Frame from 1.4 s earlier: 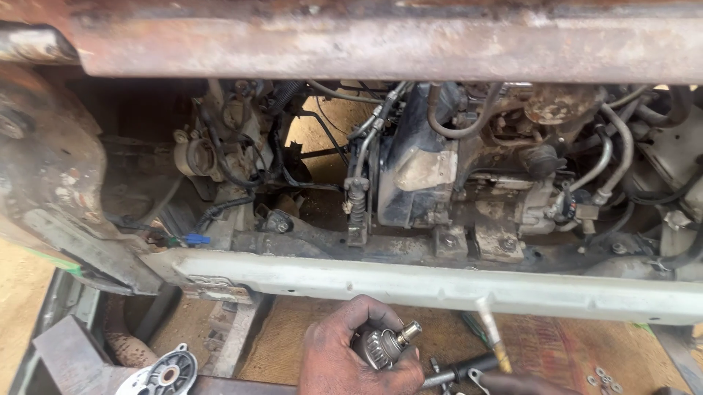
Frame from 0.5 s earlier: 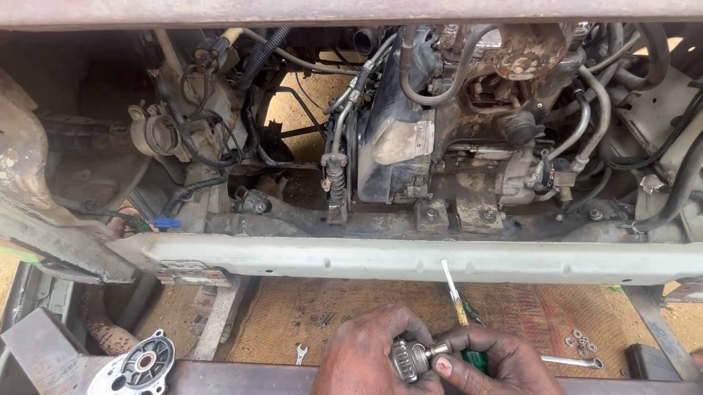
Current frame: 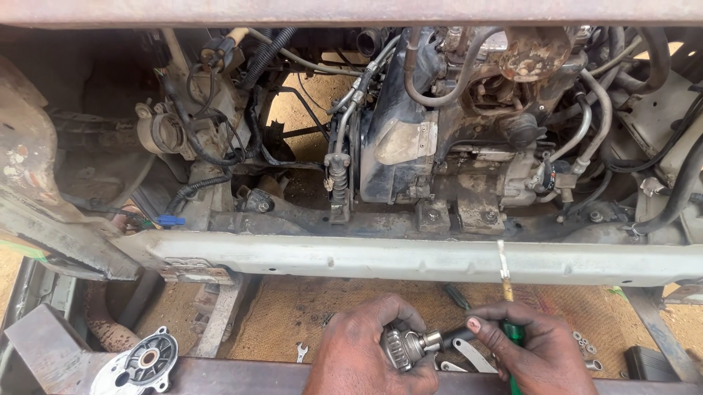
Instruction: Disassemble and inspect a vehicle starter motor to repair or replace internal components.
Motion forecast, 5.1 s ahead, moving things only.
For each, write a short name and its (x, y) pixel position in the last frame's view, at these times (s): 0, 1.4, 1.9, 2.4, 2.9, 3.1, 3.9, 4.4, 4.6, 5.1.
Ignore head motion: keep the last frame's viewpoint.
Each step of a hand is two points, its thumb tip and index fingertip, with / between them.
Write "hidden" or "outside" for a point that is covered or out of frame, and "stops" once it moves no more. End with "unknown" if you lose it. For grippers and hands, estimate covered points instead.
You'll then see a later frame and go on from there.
starter shaft with large gear: (426, 343) (410, 329) (377, 291) (395, 357) (442, 359) (454, 368) (441, 381) (473, 377) (470, 383) (469, 371)
worn starter pinion clutch: (400, 349) (381, 334) (354, 302) (398, 331) (437, 349) (454, 362) (440, 372) (451, 369) (448, 378) (448, 366)
small metal collar sleeve: hidden hidden hidden hidden hidden (447, 331) (434, 332) (414, 355) (415, 367) (401, 349)
green screwdriver with yellow and white shaft: (511, 313) (497, 348) hidden hidden hidden hidden hidden hidden hidden hidden
left hand: (421, 367)/(413, 339) (416, 353)/(401, 323) (404, 309)/(386, 293) (392, 284)/(408, 287) (449, 344)/(450, 318) (445, 347)/(444, 305) (429, 334)/(440, 303) (438, 392)/(444, 334) outside/(452, 359) (426, 335)/(428, 344)
right hand: (473, 321)/(473, 320) (488, 380)/(477, 375) unknown

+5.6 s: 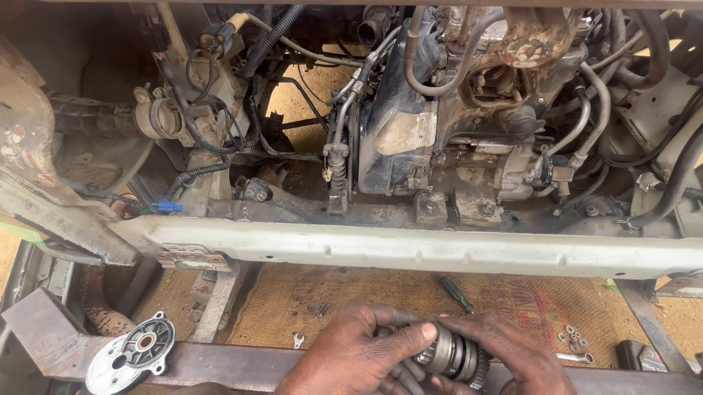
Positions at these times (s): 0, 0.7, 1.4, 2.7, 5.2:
starter shaft with large gear: (472, 364) (500, 325) (487, 321) (486, 314) (497, 316)
worn starter pinion clutch: (448, 353) (480, 310) (485, 311) (486, 303) (498, 308)
small metal collar sleeve: (386, 332) (372, 319) (381, 318) hidden (355, 365)
left hand: (423, 325)/(422, 343) (380, 287)/(396, 297) (370, 311)/(395, 295) (350, 359)/(357, 345) unknown
right hand: (439, 381)/(444, 320) (476, 334)/(501, 293) (477, 335)/(491, 288) (469, 323)/(487, 283) (494, 327)/(512, 289)

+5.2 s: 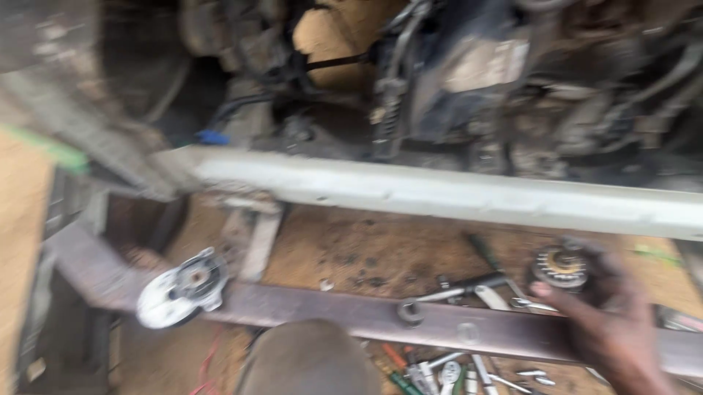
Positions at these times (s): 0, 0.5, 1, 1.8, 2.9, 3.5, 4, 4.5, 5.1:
starter shaft with large gear: (558, 274) (539, 323) (541, 334) (550, 336) stops
worn starter pinion clutch: (561, 267) (559, 318) (550, 323) (561, 326) stops
blue and white parts box: hidden hidden (208, 287) (476, 181) (551, 185) (583, 167) (701, 94) (591, 298) (591, 298)
clear plastic bag: hidden hidden hidden hidden hidden hidden (493, 143) (502, 142) (552, 190)
shiny starter pinion clutch with yellow ring: hidden hidden hidden hidden hidden hidden hidden (510, 156) (549, 202)
right hand: (552, 285)/(573, 249) (550, 350)/(547, 297) (527, 356)/(516, 291) (608, 354)/(589, 247) (595, 205)/(545, 130) outside/(591, 97) (564, 171)/(648, 38) (630, 249)/(658, 164) (598, 242)/(607, 189)

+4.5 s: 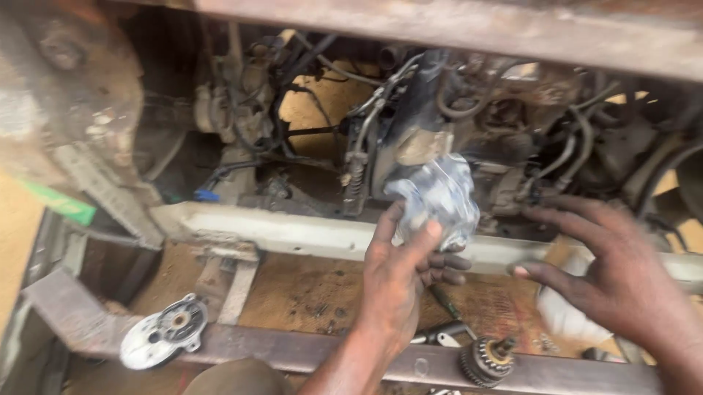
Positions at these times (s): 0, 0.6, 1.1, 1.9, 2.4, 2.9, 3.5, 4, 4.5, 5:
worn starter pinion clutch: (492, 357) (492, 357) (492, 357) (492, 357) (492, 357) (488, 355) (493, 356) (492, 361) (543, 318) (596, 274)
clear plastic bag: (436, 203) (472, 240) (483, 250) (450, 248) (371, 258) (302, 267) hidden hidden hidden hidden
shiny starter pinion clutch with yellow ring: (434, 214) (461, 248) (459, 252) (509, 257) (546, 368) (537, 367) stops
left hand: (429, 226)/(411, 202) (480, 276)/(467, 221) (467, 276)/(451, 219) (405, 260)/(423, 222) (464, 344)/(469, 274) outside/(473, 337) (496, 393)/(476, 333) (491, 392)/(477, 344) (488, 393)/(470, 344) outside/(472, 338)
right hand: (535, 287)/(545, 222) (501, 278)/(497, 239) (499, 311)/(509, 288) (509, 285)/(514, 252) (551, 392)/(551, 352) (516, 387)/(529, 308) (496, 387)/(479, 324) outside/(468, 370) outside/(499, 386) (603, 300)/(574, 266)

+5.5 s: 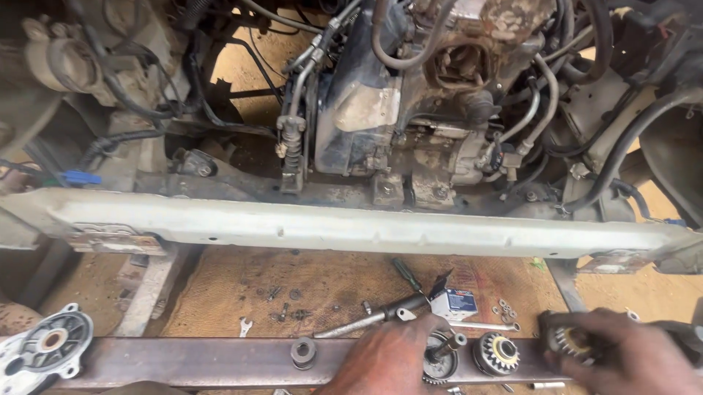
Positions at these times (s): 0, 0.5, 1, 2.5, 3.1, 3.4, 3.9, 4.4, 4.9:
worn starter pinion clutch: (571, 342) hidden hidden (561, 370) stops
shiny starter pinion clutch with yellow ring: (498, 353) (494, 349) (482, 345) (447, 355) stops
left hand: (436, 394)/(432, 318) outside/(424, 335) outside/(431, 355) (440, 389)/(429, 343) (439, 387)/(429, 344) (441, 383)/(428, 347) (439, 382)/(429, 345) (437, 382)/(425, 347) (445, 385)/(434, 350)
right hand: (564, 358)/(566, 326) (495, 380)/(480, 310) (497, 371)/(463, 330) (473, 361)/(441, 304) (446, 366)/(444, 282) (456, 366)/(437, 302) (458, 371)/(435, 316) (445, 364)/(456, 312) (454, 367)/(444, 299)

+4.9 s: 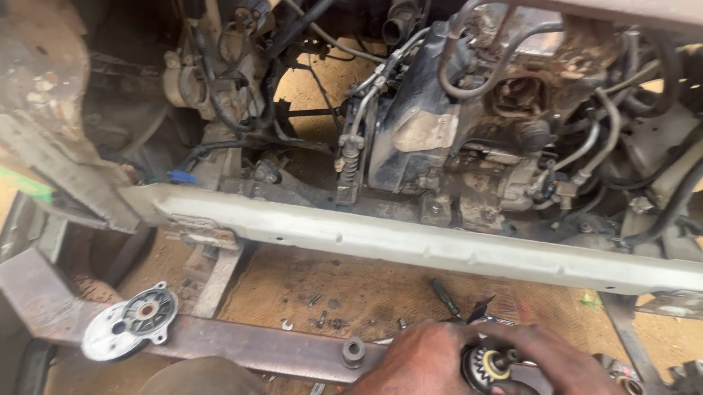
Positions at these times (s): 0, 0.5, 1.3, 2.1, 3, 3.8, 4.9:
left hand: (491, 394)/(479, 362) (496, 394)/(475, 360) outside/(477, 364) outside/(472, 358) (400, 309)/(384, 297) (456, 358)/(470, 307) (404, 327)/(401, 291)
right hand: (496, 384)/(489, 316) (494, 385)/(482, 310) (487, 383)/(479, 309) (512, 388)/(491, 311) (539, 362)/(534, 307) (545, 382)/(547, 328) (587, 307)/(627, 280)

